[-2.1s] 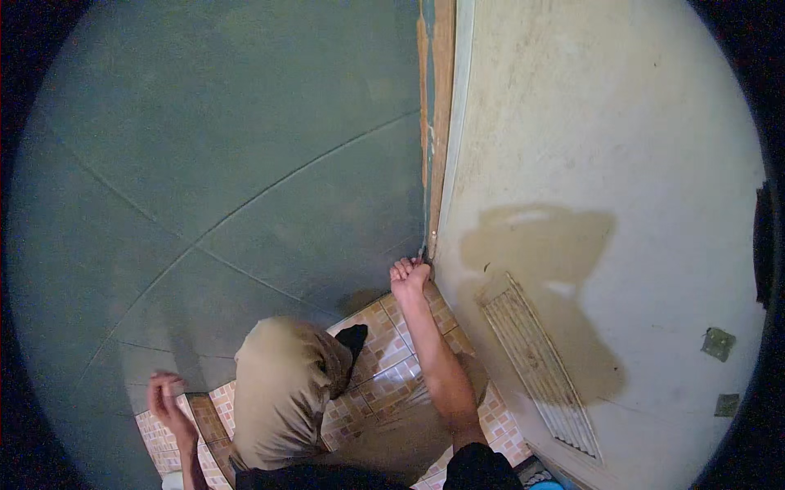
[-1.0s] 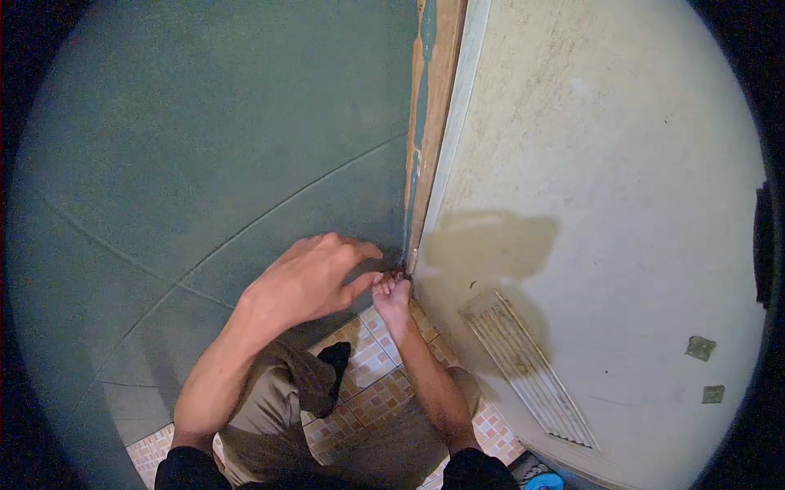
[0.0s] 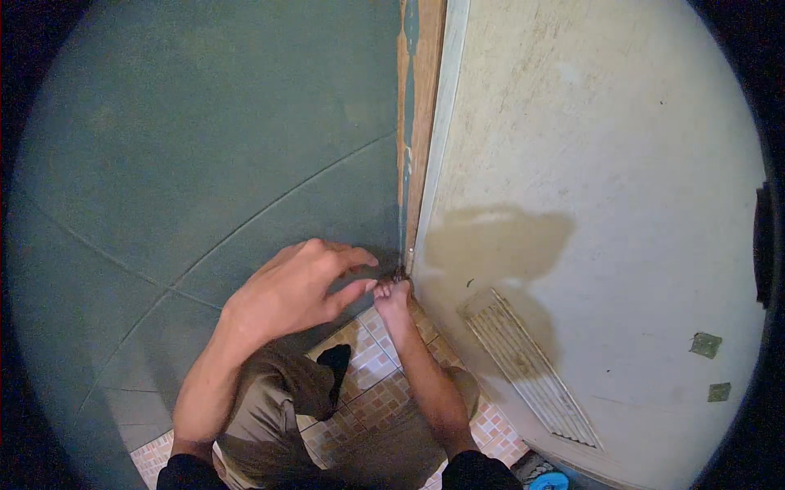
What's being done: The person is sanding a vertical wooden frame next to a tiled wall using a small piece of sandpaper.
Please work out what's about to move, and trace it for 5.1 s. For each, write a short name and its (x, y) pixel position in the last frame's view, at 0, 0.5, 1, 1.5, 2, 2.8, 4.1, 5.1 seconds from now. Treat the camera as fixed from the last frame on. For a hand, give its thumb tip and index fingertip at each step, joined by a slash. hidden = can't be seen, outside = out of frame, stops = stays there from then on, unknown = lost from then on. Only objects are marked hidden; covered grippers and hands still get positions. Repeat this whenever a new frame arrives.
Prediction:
small folded piece of sandpaper: (400, 273) (394, 255) (398, 261) (401, 266) (395, 240) (394, 253) (397, 276) (403, 261)
right hand: (397, 276)/(393, 277) (391, 256)/(392, 262) (390, 263)/(390, 265) (394, 270)/(393, 267) (399, 243)/(394, 251) (380, 263)/(387, 252) (394, 279)/(389, 279) (403, 256)/(397, 256)

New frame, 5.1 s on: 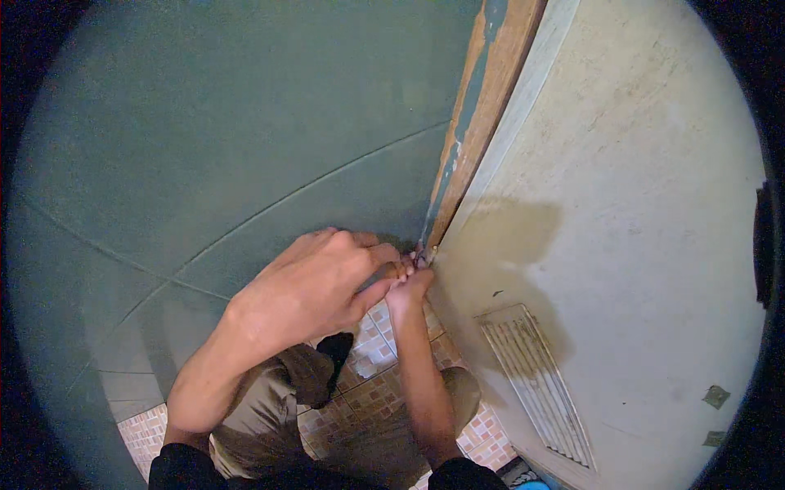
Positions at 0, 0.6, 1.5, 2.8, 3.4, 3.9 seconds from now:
small folded piece of sandpaper: (421, 256) (419, 231) (425, 231) (420, 238) (434, 207) (426, 219)
right hand: (421, 251)/(415, 251) (415, 232)/(410, 236) (419, 232)/(413, 230) (420, 236)/(415, 233) (436, 216)/(424, 216) (428, 221)/(415, 220)

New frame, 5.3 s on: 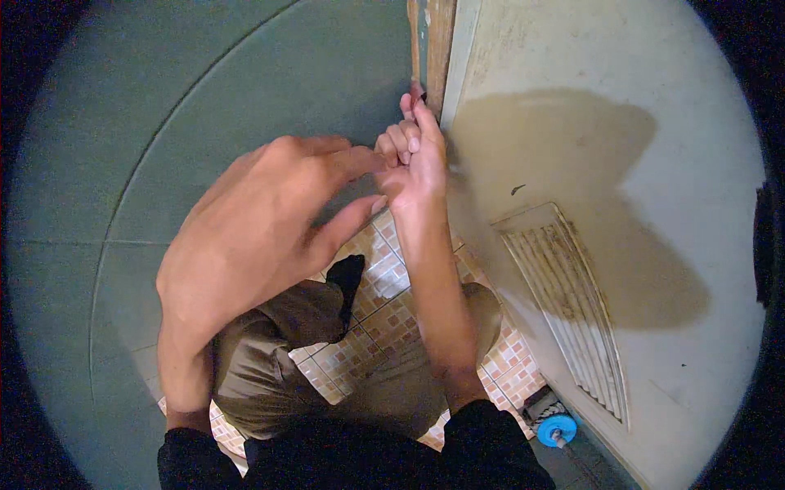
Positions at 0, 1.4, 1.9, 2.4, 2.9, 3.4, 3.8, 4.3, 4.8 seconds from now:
small folded piece of sandpaper: (417, 92) (426, 94) (437, 81) (427, 92) (421, 94) (417, 98) (431, 90) (432, 91) (440, 89)
right hand: (421, 96)/(408, 96) (429, 100)/(418, 101) (440, 93)/(428, 90) (433, 96)/(419, 91) (427, 98)/(415, 95) (423, 99)/(407, 96) (434, 93)/(418, 92) (439, 92)/(425, 91) (445, 93)/(435, 82)

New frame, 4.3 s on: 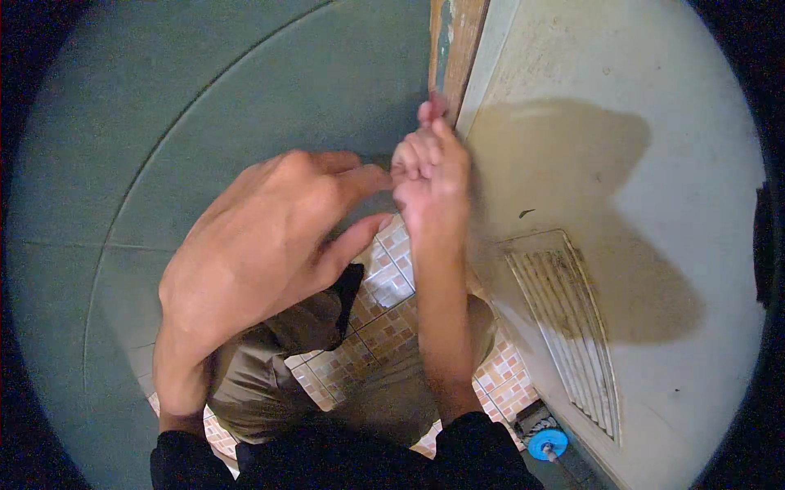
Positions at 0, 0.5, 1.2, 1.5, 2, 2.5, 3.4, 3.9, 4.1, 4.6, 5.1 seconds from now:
small folded piece of sandpaper: (438, 105) (446, 103) (435, 108) (455, 103) (423, 116) (376, 147) (398, 211) (392, 226) (376, 231) (412, 258) (410, 254)
off-white door with vent: (611, 201) (611, 201) (611, 201) (611, 201) (611, 201) (611, 201) (611, 201) (611, 201) (578, 178) (610, 209) (627, 209)
left hand: (370, 223)/(374, 184) (370, 229)/(377, 190) (374, 231)/(378, 192) (373, 233)/(378, 193) (378, 230)/(383, 193) (360, 244)/(367, 205) (540, 316)/(605, 274) (519, 336)/(610, 296) (506, 337)/(600, 297) (529, 331)/(596, 308) (540, 336)/(603, 313)
right hand: (445, 106)/(431, 105) (451, 108)/(441, 97) (440, 111)/(427, 102) (460, 108)/(445, 96) (436, 116)/(425, 108) (378, 155)/(366, 156) (439, 231)/(424, 237) (389, 232)/(396, 237) (381, 243)/(394, 248) (415, 265)/(421, 266) (415, 260)/(414, 249)

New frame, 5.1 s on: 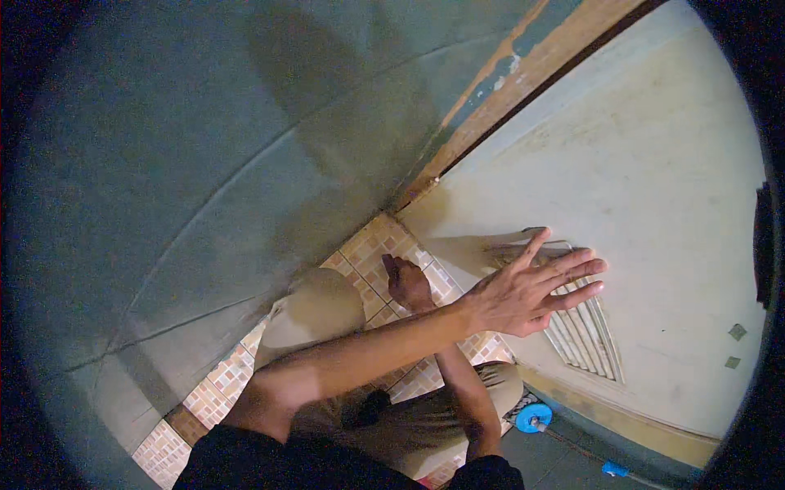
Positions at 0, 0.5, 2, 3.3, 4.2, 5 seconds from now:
small folded piece of sandpaper: (389, 265) (411, 264) (443, 183) (504, 158) (468, 170) (470, 158)
off-white door with vent: (607, 214) (622, 215) (640, 215) (647, 204) stops
left hand: (550, 313)/(603, 285) (540, 313)/(594, 281) (534, 376)/(571, 383) (528, 383)/(565, 386) (523, 382)/(561, 381) (529, 375)/(568, 368)
right hand: (396, 270)/(392, 260) (414, 278)/(414, 265) (440, 194)/(449, 206) (502, 167)/(505, 183) (459, 182)/(463, 201) (467, 168)/(470, 187)

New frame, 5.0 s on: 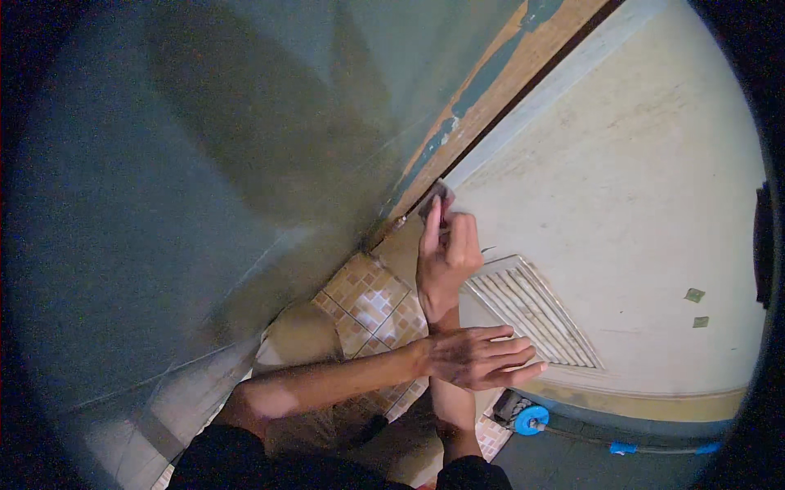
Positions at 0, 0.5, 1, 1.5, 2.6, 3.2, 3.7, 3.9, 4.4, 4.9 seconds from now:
small folded piece of sandpaper: (437, 200) (443, 194) (437, 196) (429, 203) (422, 215) (435, 194) (440, 195) (415, 216) (420, 216) (412, 214)
left hand: (513, 376)/(545, 364) (509, 375)/(541, 366) (508, 369)/(538, 359) (502, 370)/(530, 357) (509, 372)/(541, 360) stops
right hand: (435, 208)/(439, 224) (445, 203)/(449, 216) (441, 201)/(445, 219) (428, 207)/(434, 221) (422, 221)/(427, 231) (433, 207)/(438, 222) (437, 206)/(442, 223) (417, 221)/(424, 234) (426, 222)/(430, 234) (417, 219)/(423, 230)

